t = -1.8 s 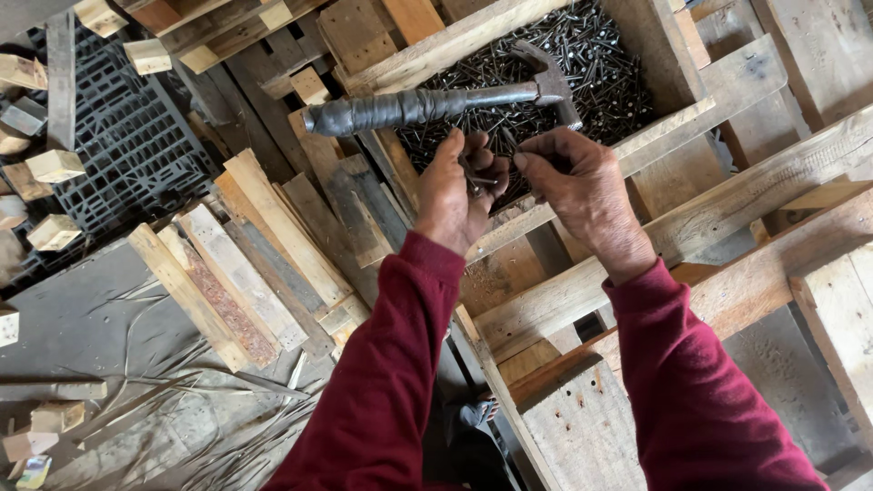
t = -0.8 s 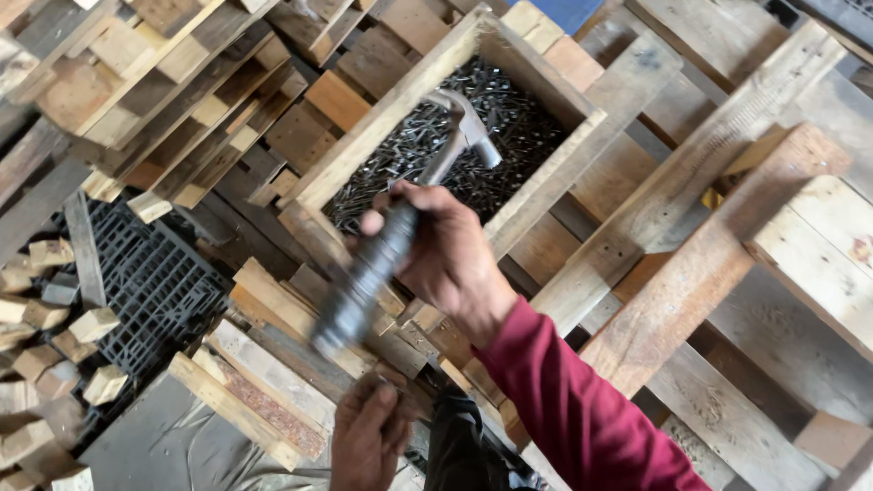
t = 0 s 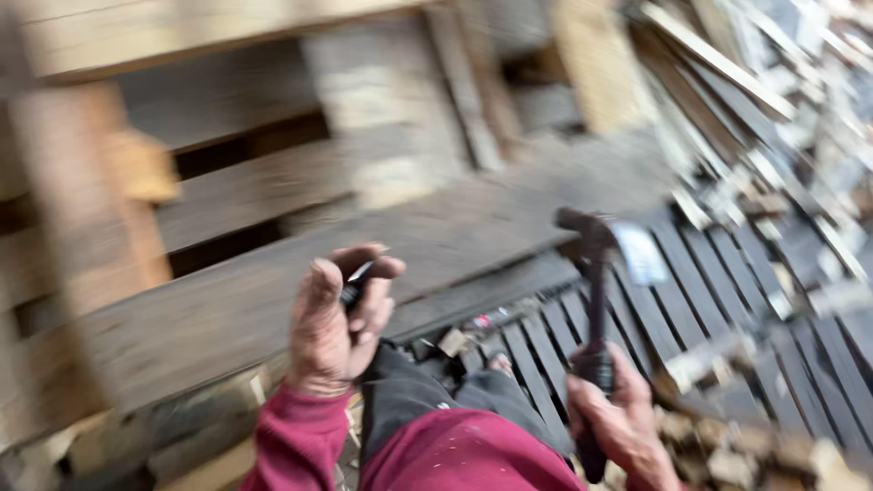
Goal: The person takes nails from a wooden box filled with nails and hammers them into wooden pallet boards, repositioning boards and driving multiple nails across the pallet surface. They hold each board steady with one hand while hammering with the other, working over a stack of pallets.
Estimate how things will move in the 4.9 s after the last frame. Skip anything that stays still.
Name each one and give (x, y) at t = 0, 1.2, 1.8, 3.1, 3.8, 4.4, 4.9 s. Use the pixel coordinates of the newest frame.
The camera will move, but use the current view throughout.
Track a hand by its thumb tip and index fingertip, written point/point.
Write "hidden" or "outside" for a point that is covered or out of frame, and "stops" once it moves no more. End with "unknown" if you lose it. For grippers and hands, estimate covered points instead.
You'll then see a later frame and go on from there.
claw hammer with wrapped handle: (596, 327) (659, 309) (716, 308) outside outside (691, 273) (634, 294)
handful of nails: (355, 286) (665, 174) (678, 175) (650, 127) (641, 124) (634, 112) (433, 171)
left hand: (322, 269)/(372, 254) (684, 191)/(684, 187) (697, 192)/(699, 186) (661, 125)/(658, 123) (659, 124)/(647, 123) (647, 111)/(647, 110) (443, 153)/(443, 164)
right hand: (568, 380)/(572, 361) (653, 329)/(636, 331) (710, 334)/(680, 331) outside outside (682, 304)/(663, 309) (655, 332)/(664, 326)

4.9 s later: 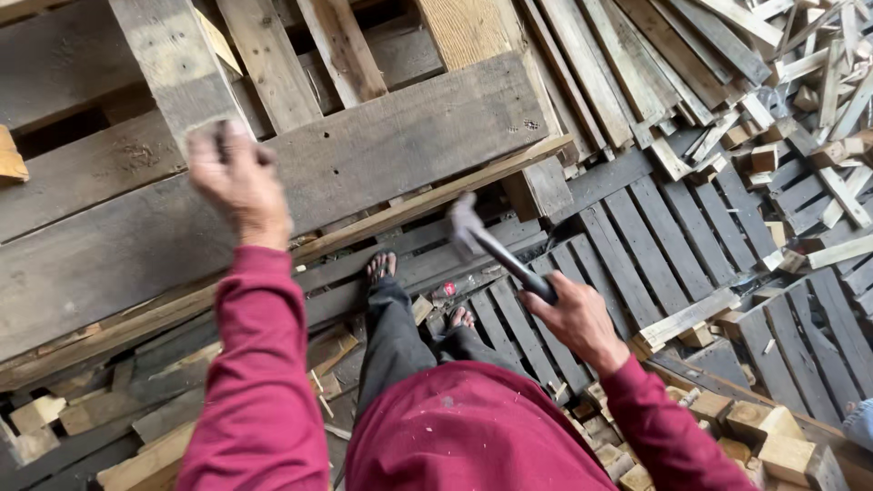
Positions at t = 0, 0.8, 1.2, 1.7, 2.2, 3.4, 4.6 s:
claw hammer with wrapped handle: (505, 259) (479, 265) (343, 218) (88, 189) outside (153, 150) (56, 242)
handful of nails: (226, 139) (134, 272) (77, 344) (40, 343) (54, 347) hidden (66, 351)
wide grey wooden board: (232, 211) (232, 211) (232, 211) (195, 223) (232, 206) (252, 167) (275, 183)
left hand: (233, 119)/(241, 131) (136, 264)/(131, 256) (48, 324)/(63, 317) (4, 318)/(34, 303) (23, 320)/(31, 325) (11, 322)/(29, 322) (31, 360)/(32, 339)
right hand: (522, 297)/(537, 290) (496, 298)/(505, 302) (368, 259)/(376, 273) (94, 173)/(130, 215) outside/(87, 138) (130, 111)/(165, 82) (76, 246)/(124, 233)

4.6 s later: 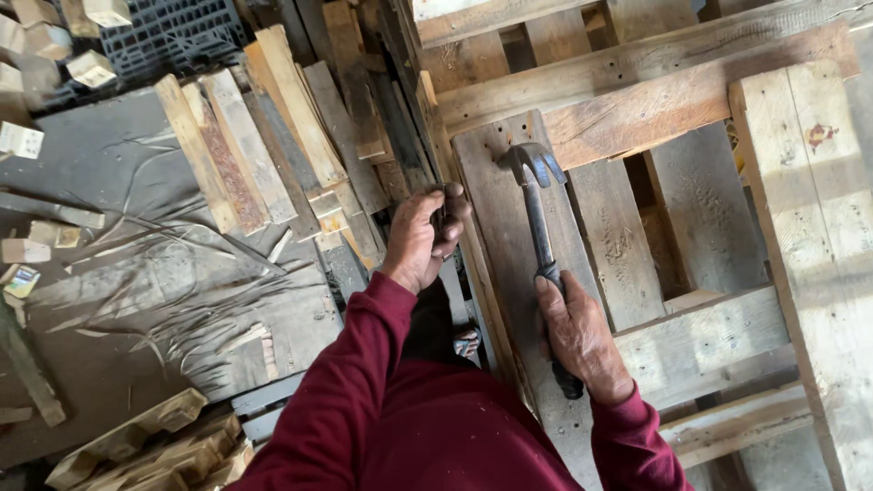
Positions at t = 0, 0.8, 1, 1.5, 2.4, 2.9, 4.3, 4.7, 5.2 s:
claw hammer with wrapped handle: (544, 252) (551, 260) (551, 261) (551, 263) (545, 232) (606, 267) (589, 295) (563, 286) (557, 280)
handful of nails: (439, 218) (429, 192) (431, 161) (445, 155) (444, 157) hidden hidden hidden (449, 147)
wide grey wooden board: (546, 341) (546, 341) (546, 341) (546, 341) (546, 341) (572, 310) (556, 309) (537, 299) (536, 290)
left hand: (437, 194)/(455, 194) (429, 156)/(434, 171) (453, 150)/(457, 148) (476, 146)/(479, 144) (480, 153)/(478, 144) (493, 199)/(463, 178) (488, 205)/(479, 188) (482, 208)/(468, 189) (473, 146)/(467, 152)
right hand: (543, 282)/(541, 297) (550, 288)/(546, 306) (551, 289)/(545, 307) (552, 291)/(544, 308) (550, 262)/(543, 286) (602, 304)/(588, 316) (598, 324)/(579, 345) (563, 305)/(559, 334) (561, 301)/(554, 327)

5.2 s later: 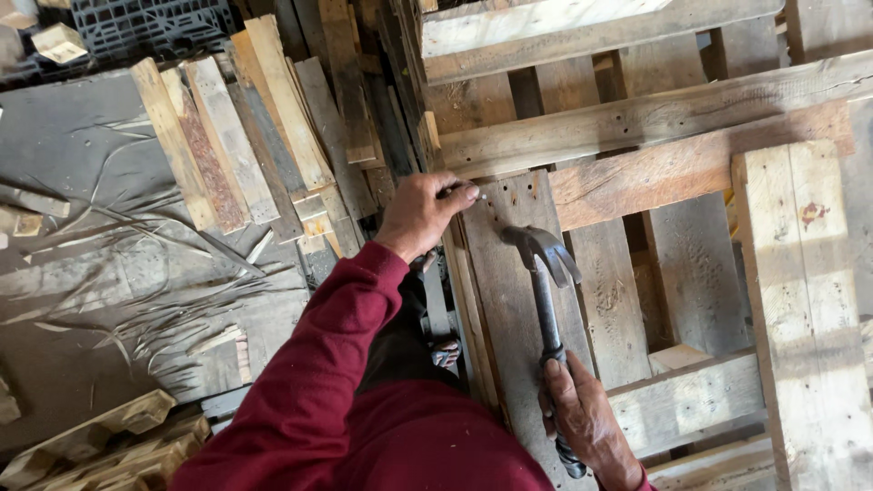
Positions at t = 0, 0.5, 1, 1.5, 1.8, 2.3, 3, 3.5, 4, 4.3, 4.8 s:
claw hammer with wrapped handle: (550, 334) (604, 356) (606, 314) (572, 246) (566, 292) (550, 323) (562, 295) (603, 305) (750, 379) (645, 351) (715, 366)
handful of nails: (450, 191) (445, 201) (444, 203) (444, 205) (440, 204) hidden hidden hidden (469, 282) (469, 272) (473, 272)
left hand: (475, 194)/(467, 195) (475, 201)/(472, 197) (474, 200)/(475, 191) (475, 199)/(478, 192) (471, 199)/(476, 193) (472, 190)/(478, 184) (473, 187)/(480, 186) (478, 181)/(484, 180) (500, 288)/(501, 284) (497, 286)/(495, 284) (499, 284)/(489, 289)
right hand: (553, 360)/(543, 379) (624, 368)/(599, 381) (607, 346)/(566, 355) (585, 285)/(566, 301) (560, 335)/(557, 348) (548, 359)/(540, 364) (562, 327)/(542, 340) (590, 363)/(564, 365) (701, 472)/(638, 411) (577, 357)/(553, 332) (629, 363)/(596, 307)

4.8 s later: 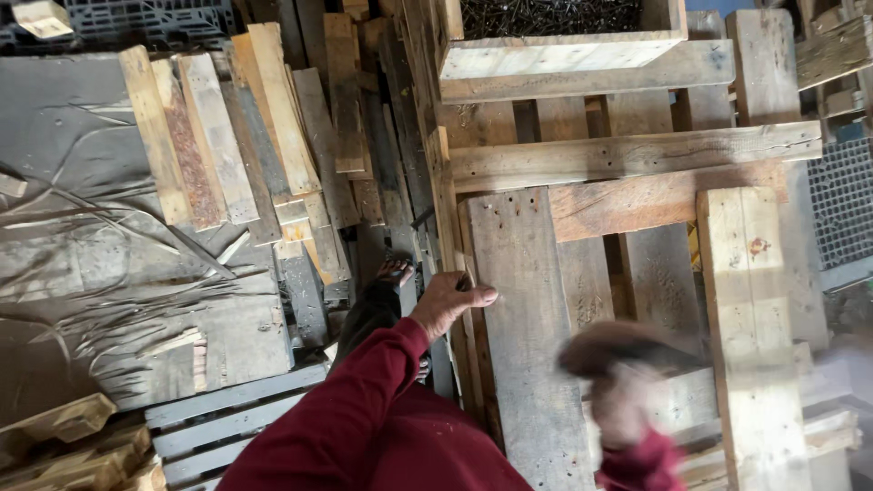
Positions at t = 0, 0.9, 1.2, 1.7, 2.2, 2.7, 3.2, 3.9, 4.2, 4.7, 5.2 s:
claw hammer with wrapped handle: (689, 361) (791, 328) (567, 318) outside outside outside outside outside outside outside outside
handful of nails: (464, 284) (429, 316) (418, 327) (557, 376) (567, 427) (537, 439) (522, 439) (588, 375) (585, 375) (581, 374) (579, 388)
left hand: (489, 296)/(477, 301) (475, 278)/(460, 303) (418, 303)/(434, 310) (570, 344)/(576, 350) (593, 416)/(569, 424) (548, 467)/(537, 462) (524, 475)/(523, 459) (589, 381)/(578, 375) (572, 382)/(562, 364) (577, 380)/(569, 366) (578, 392)/(574, 381)
right hand: (619, 358)/(588, 311) (672, 372)/(626, 344) (577, 376)/(561, 379) outside outside outside outside outside outside outside outside

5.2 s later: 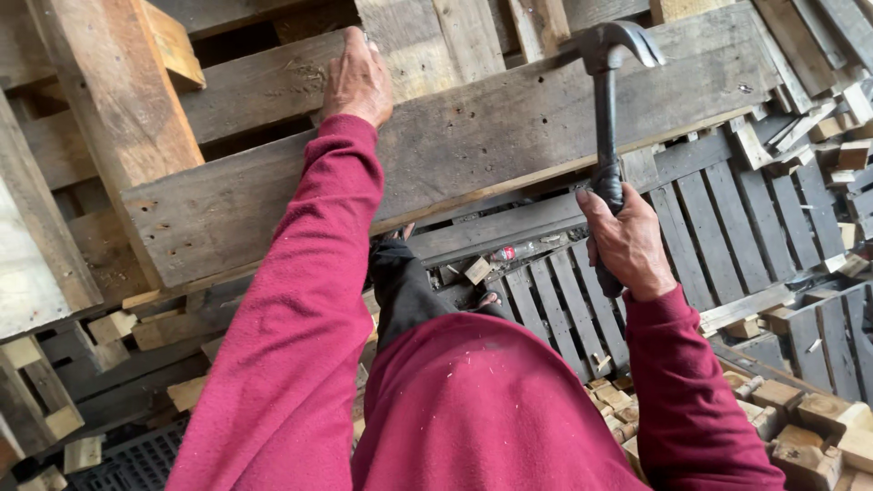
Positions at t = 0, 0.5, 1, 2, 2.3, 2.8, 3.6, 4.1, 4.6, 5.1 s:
claw hammer with wrapped handle: (607, 153) (579, 149) (573, 149) (524, 198) (521, 203) (526, 204) (533, 308) (460, 277) (469, 280) (438, 302)
handful of nails: (368, 41) (379, 42) (377, 44) (380, 36) (379, 43) (373, 37) hidden hidden hidden (352, 98)
left hand: (371, 43)/(363, 47) (384, 44)/(379, 53) (378, 52)/(375, 57) (381, 46)/(374, 50) (384, 53)/(377, 57) (376, 43)/(372, 51) (377, 42)/(378, 50) (394, 95)/(390, 95) (375, 86)/(373, 100) (353, 74)/(342, 87)
right hand: (583, 195)/(593, 207) (563, 183)/(575, 194) (551, 191)/(564, 200) (512, 216)/(525, 225) (511, 223)/(524, 233) (522, 217)/(516, 236) (537, 343)/(544, 327) (487, 314)/(503, 293) (491, 315)/(506, 297) (470, 326)/(473, 315)

